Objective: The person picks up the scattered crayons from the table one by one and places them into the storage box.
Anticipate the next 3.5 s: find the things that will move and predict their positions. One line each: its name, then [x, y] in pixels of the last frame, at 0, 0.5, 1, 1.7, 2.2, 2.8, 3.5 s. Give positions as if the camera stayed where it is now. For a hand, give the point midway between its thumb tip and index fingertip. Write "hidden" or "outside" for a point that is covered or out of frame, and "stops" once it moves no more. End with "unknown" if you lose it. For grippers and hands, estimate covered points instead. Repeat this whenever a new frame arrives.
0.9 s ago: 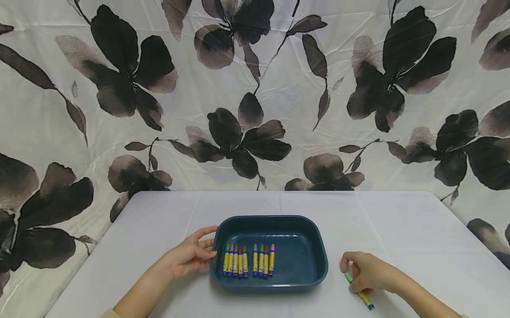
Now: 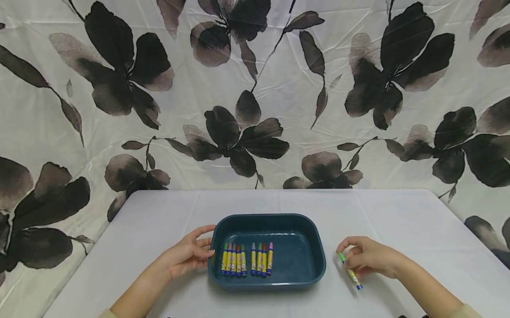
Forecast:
light green crayon with yellow wrapper: [351, 272] [346, 252] [341, 237] [315, 235] [303, 235] [289, 240] [280, 254]
right hand: [332, 258] [330, 239] [326, 225] [301, 222] [290, 222] [276, 227] [267, 242]

